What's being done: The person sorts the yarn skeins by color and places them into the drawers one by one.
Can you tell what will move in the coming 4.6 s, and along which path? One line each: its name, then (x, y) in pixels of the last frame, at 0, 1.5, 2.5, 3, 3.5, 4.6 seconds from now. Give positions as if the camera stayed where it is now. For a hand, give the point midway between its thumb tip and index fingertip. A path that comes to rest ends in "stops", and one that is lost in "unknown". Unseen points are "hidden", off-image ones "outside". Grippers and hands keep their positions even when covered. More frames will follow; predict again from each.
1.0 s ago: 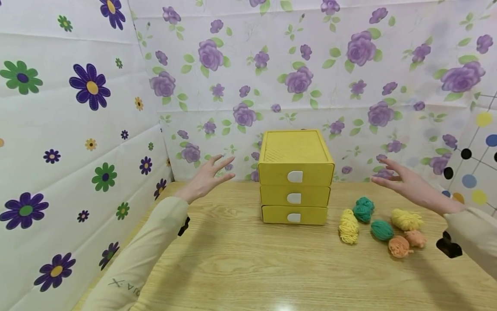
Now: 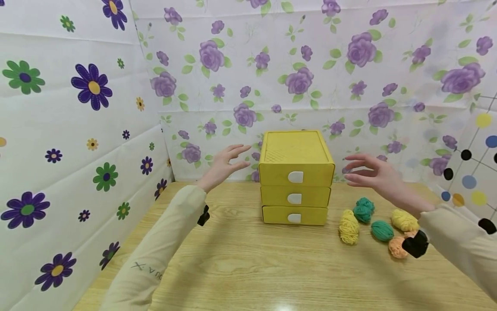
yellow drawer with white handle: (296, 176) (296, 176) (296, 177) (296, 178) (296, 182) (298, 192)
left hand: (248, 154) (261, 153) stops
right hand: (342, 166) (304, 175) (300, 174) (300, 175) (301, 180) (304, 190)

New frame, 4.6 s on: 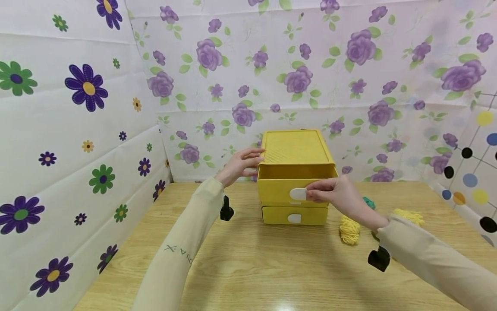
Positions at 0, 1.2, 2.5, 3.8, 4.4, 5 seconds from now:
round green yarn ball: hidden (383, 231) (383, 231) (383, 230) (383, 228) (378, 210)
right hand: (304, 191) (329, 184) (371, 198) (372, 223) (371, 221) (370, 203)

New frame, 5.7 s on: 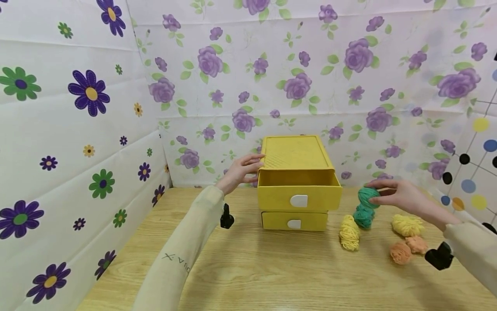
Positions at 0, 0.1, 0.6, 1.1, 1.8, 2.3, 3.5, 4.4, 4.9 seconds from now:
round green yarn ball: (370, 198) (369, 195) (360, 178) (348, 168) (314, 163) (291, 165) (274, 184) stops
right hand: (362, 191) (361, 189) (354, 173) (343, 162) (309, 159) (286, 161) (293, 157) (339, 156) (358, 170)

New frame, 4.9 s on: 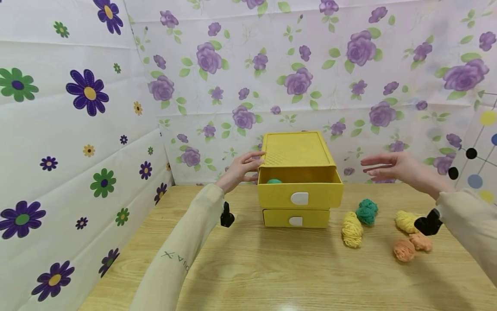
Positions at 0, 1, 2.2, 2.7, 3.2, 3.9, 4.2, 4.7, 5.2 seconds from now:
loosely wound green yarn skein: (367, 212) (367, 212) (367, 212) (366, 213) (366, 214) (363, 201) (361, 196) (362, 190) (366, 178)
right hand: (360, 166) (367, 193) (359, 202) (358, 208) (364, 207) (364, 195) (363, 190) (366, 184) (369, 172)

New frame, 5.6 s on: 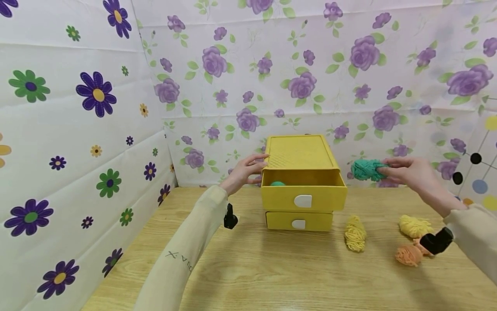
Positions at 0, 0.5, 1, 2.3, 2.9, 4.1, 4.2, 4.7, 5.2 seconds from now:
yellow drawer with white handle: (303, 200) (303, 200) (303, 200) (303, 200) (303, 200) (303, 200) (303, 200) (301, 195) (300, 188)
loosely wound green yarn skein: (369, 170) (346, 165) (326, 165) (312, 184) (312, 184) (312, 184) (312, 184) hidden hidden
right hand: (372, 166) (352, 158) (331, 161) (321, 164) (314, 184) (306, 199) (306, 198) (304, 193) (303, 186)

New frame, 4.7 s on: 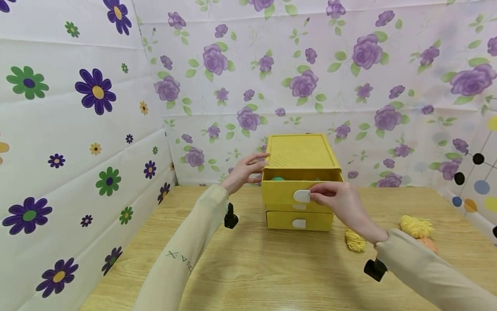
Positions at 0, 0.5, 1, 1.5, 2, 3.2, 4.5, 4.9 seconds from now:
yellow drawer with white handle: (302, 194) (301, 187) (300, 183) stops
yellow drawer with white handle: (300, 208) (300, 208) (300, 208) (300, 208) (300, 208) (298, 203) (300, 217) (301, 221)
right hand: (306, 193) (304, 186) (303, 181) (303, 180) (305, 190) (301, 202) (303, 215) (304, 219)

